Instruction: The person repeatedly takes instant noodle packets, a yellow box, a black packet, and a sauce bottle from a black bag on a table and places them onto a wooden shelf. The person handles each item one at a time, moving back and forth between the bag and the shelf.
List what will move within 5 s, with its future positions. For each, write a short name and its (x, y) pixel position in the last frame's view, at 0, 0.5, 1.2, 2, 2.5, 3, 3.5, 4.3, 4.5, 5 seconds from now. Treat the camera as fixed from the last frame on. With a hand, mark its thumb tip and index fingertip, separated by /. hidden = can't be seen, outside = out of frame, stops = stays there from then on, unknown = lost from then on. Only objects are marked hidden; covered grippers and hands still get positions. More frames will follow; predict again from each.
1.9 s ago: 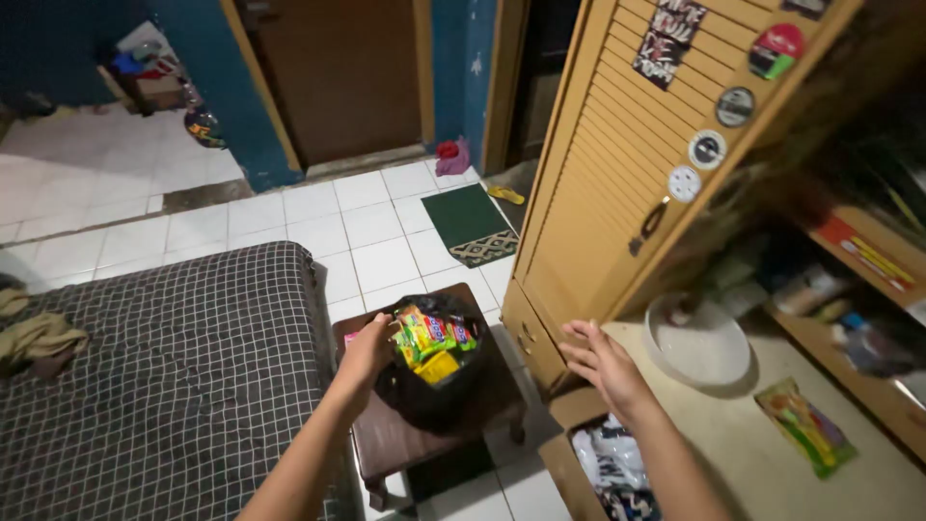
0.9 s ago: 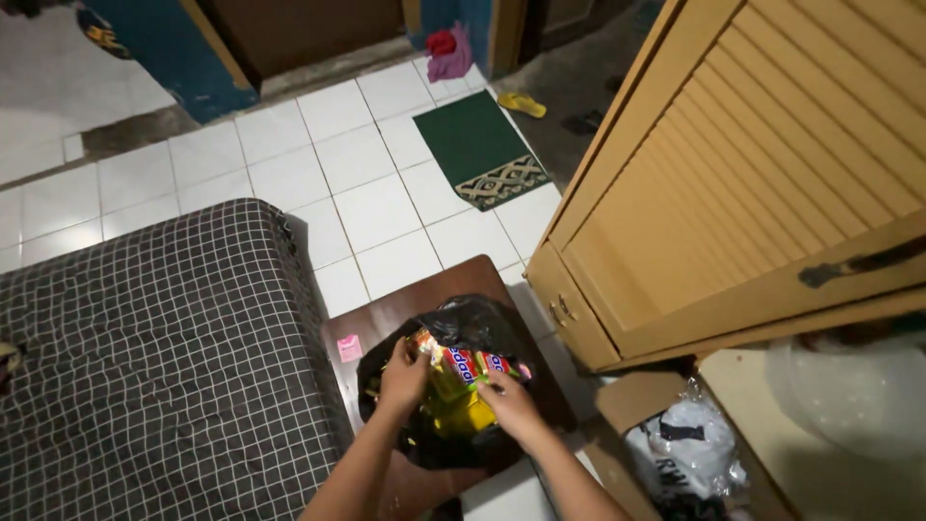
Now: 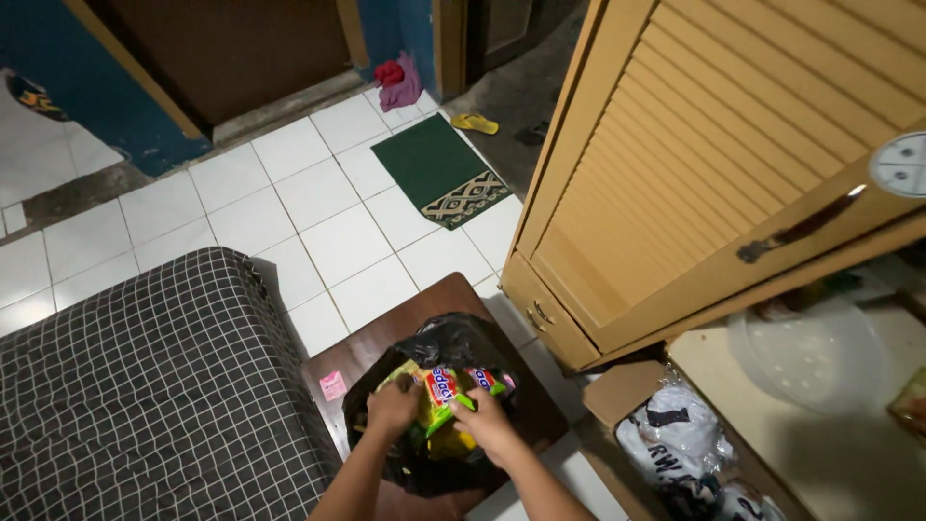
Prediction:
green and yellow Sedaap noodle packet: (437, 397) (485, 415) outside outside hidden hidden hidden hidden hidden hidden
left hand: (420, 383)/(411, 379) (444, 386)/(439, 388) (736, 429)/(745, 440) outside outside unknown
right hand: (451, 401)/(458, 396) (521, 413)/(519, 401) outside/(825, 470) outside unknown

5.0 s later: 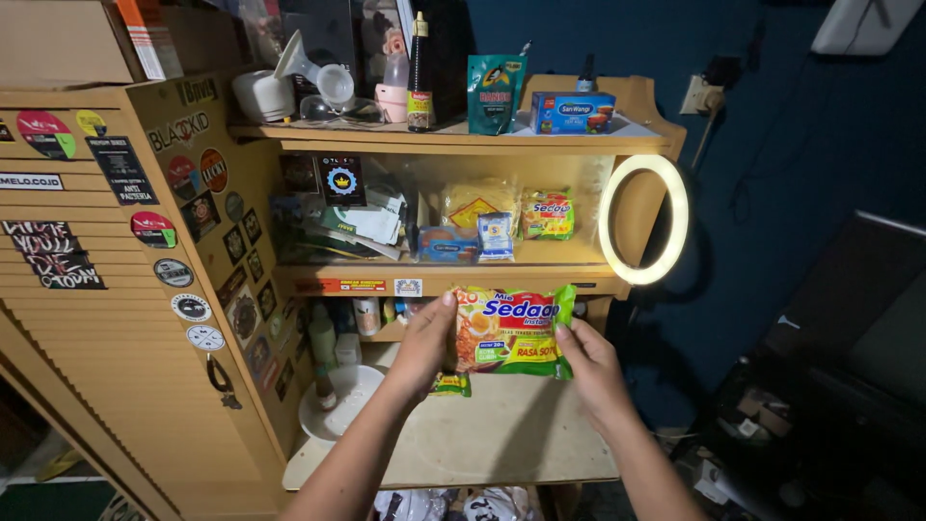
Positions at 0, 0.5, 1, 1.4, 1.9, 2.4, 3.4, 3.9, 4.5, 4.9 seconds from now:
green and yellow Sedaap noodle packet: (512, 330) (508, 335) (504, 339) (503, 341) (503, 351) (496, 354) (516, 362) (522, 362) (531, 365) (539, 361)
left hand: (449, 296)/(480, 305) (451, 298)/(481, 303) (452, 305)/(476, 316) (452, 308)/(477, 318) (465, 333)/(475, 337) (460, 339)/(477, 347) (470, 324)/(480, 335) (475, 326)/(484, 338) (483, 334)/(491, 344) (510, 349)/(513, 337)
right hand: (560, 329)/(544, 323) (559, 330)/(541, 329) (555, 335)/(538, 336) (553, 336)/(536, 340) (543, 342)/(531, 342) (541, 340)/(519, 341) (559, 362)/(542, 363) (566, 363)/(547, 366) (577, 364)/(558, 367) (584, 364)/(569, 353)

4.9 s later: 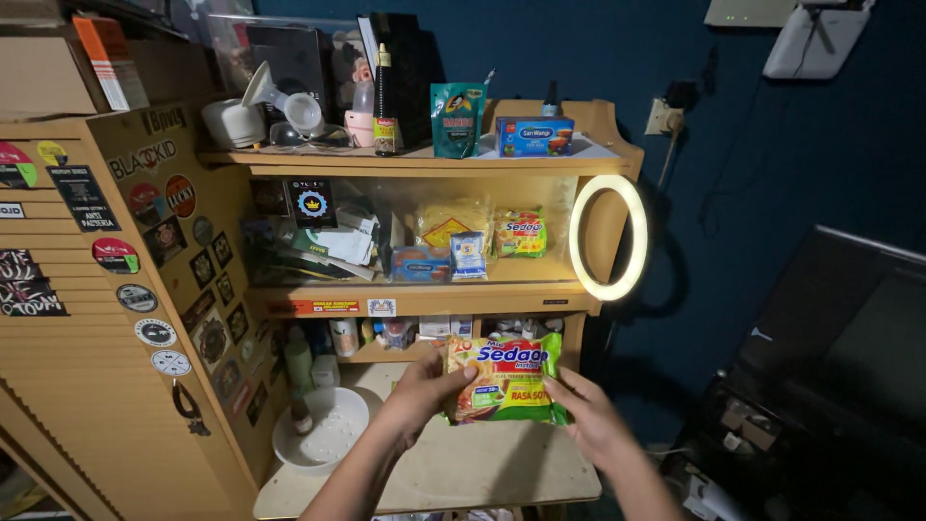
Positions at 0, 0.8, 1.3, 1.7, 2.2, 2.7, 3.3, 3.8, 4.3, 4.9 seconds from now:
green and yellow Sedaap noodle packet: (503, 381) (516, 366) (527, 364) (532, 371) (513, 339) (489, 307) (483, 326) (487, 430) (492, 463) (488, 472)
left hand: (472, 369)/(477, 356) (479, 368)/(480, 337) (498, 356)/(499, 341) (499, 358)/(506, 354) (482, 323)/(493, 324) (457, 289)/(472, 292) (456, 314)/(466, 315) (466, 417)/(461, 430) (475, 458)/(463, 468) (448, 463)/(436, 458)
right hand: (549, 382)/(535, 371) (553, 380)/(546, 360) (568, 370)/(554, 358) (571, 374)/(555, 367) (553, 343)/(538, 337) (528, 309)/(514, 305) (516, 330)/(507, 328) (509, 433)/(508, 431) (510, 471)/(514, 467) (515, 473)/(522, 462)

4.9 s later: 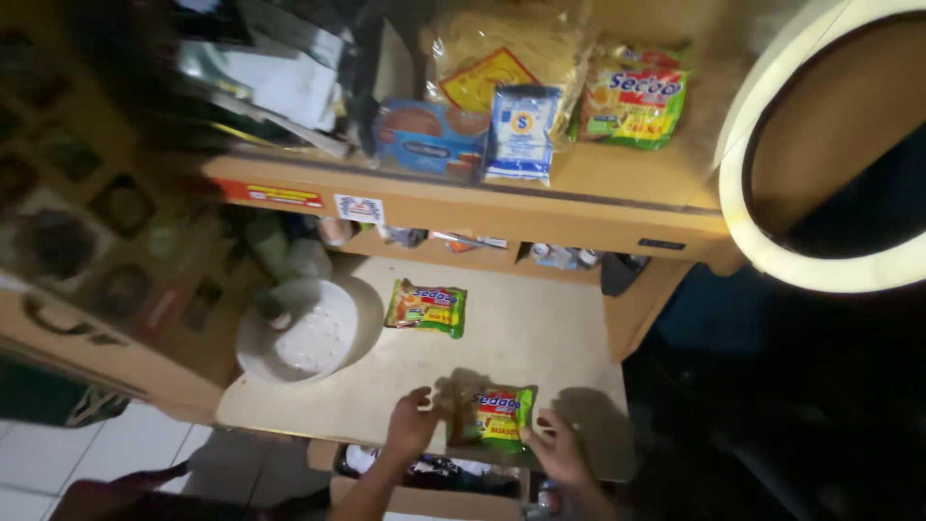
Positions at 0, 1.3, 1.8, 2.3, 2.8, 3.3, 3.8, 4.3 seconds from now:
left hand: (441, 405)/(428, 390) outside outside outside outside outside outside outside
right hand: (526, 429)/(538, 413) outside outside outside outside outside outside outside

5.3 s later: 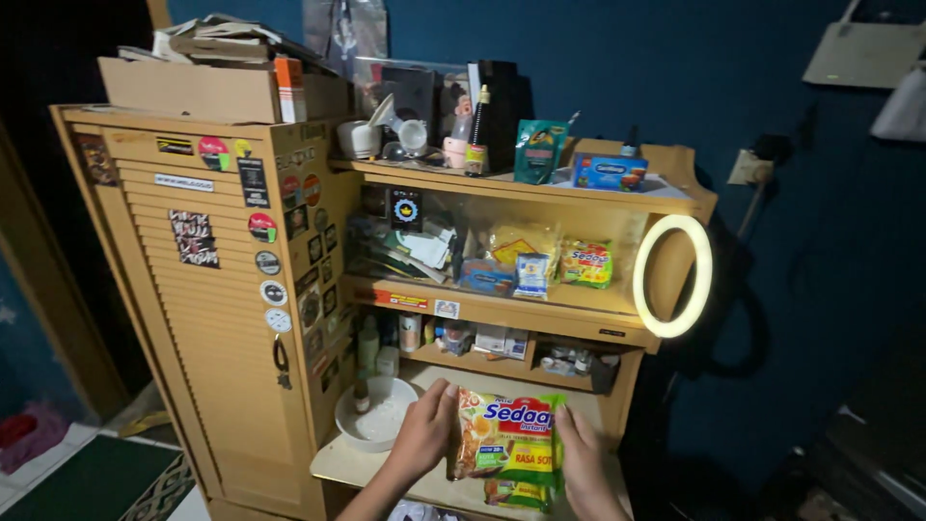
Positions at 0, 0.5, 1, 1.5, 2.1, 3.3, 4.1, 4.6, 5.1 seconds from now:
green and yellow Sedaap noodle packet: (508, 437) (508, 416) (509, 398) (505, 398) (503, 404) (531, 440) (485, 467) (459, 463) (466, 441)
left hand: (452, 388)/(452, 405) (454, 366)/(469, 378) (458, 384)/(457, 405) (457, 396)/(461, 405) (457, 381)/(458, 404) (485, 400)/(492, 425) (462, 456)/(451, 459) (441, 450)/(432, 448) (451, 437)/(450, 426)
right hand: (562, 411)/(545, 411) (567, 396)/(549, 395) (567, 384)/(552, 394) (565, 379)/(542, 384) (561, 384)/(544, 391) (578, 422)/(563, 422) (509, 467)/(514, 459) (476, 472)/(488, 461) (477, 459)/(493, 440)

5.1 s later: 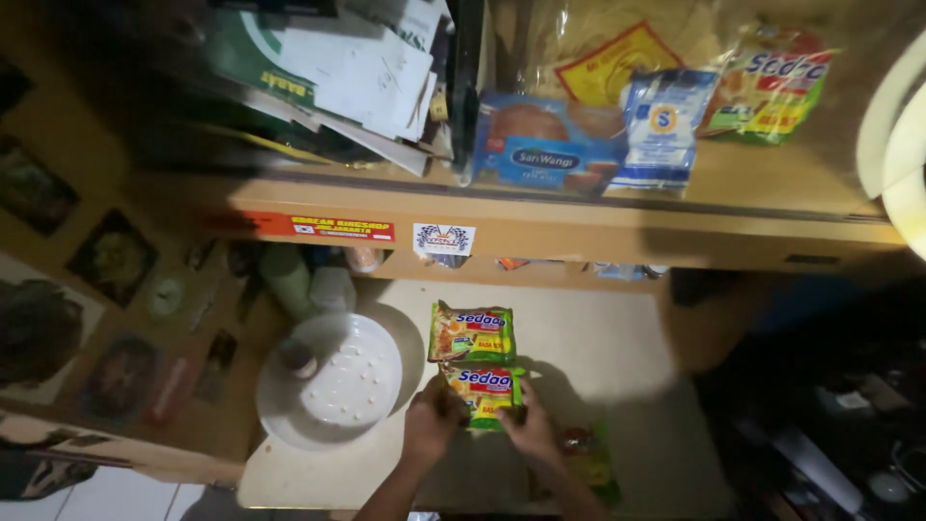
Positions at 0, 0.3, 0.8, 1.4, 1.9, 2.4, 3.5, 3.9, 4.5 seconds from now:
green and yellow Sedaap noodle packet: (582, 460) (582, 460) (582, 460) (582, 460) (582, 460) (563, 455) (508, 385) (478, 311) (478, 306)
green and yellow Sedaap noodle packet: (480, 395) (477, 380) (480, 375) (475, 368) stops
left hand: (460, 407)/(453, 383) (457, 392)/(443, 365) (456, 389)/(445, 359) (441, 401)/(434, 387) (505, 479)/(490, 461) (531, 481)/(526, 469) (476, 398)/(471, 376) (455, 324)/(453, 307) (447, 336)/(438, 321)
right hand: (498, 410)/(518, 376) (495, 396)/(508, 368) (499, 391)/(515, 362) (564, 415)/(559, 402) (595, 451)/(593, 436) (593, 461)/(602, 442) (532, 404)/(537, 387) (498, 334)/(512, 318) (522, 345)/(527, 330)

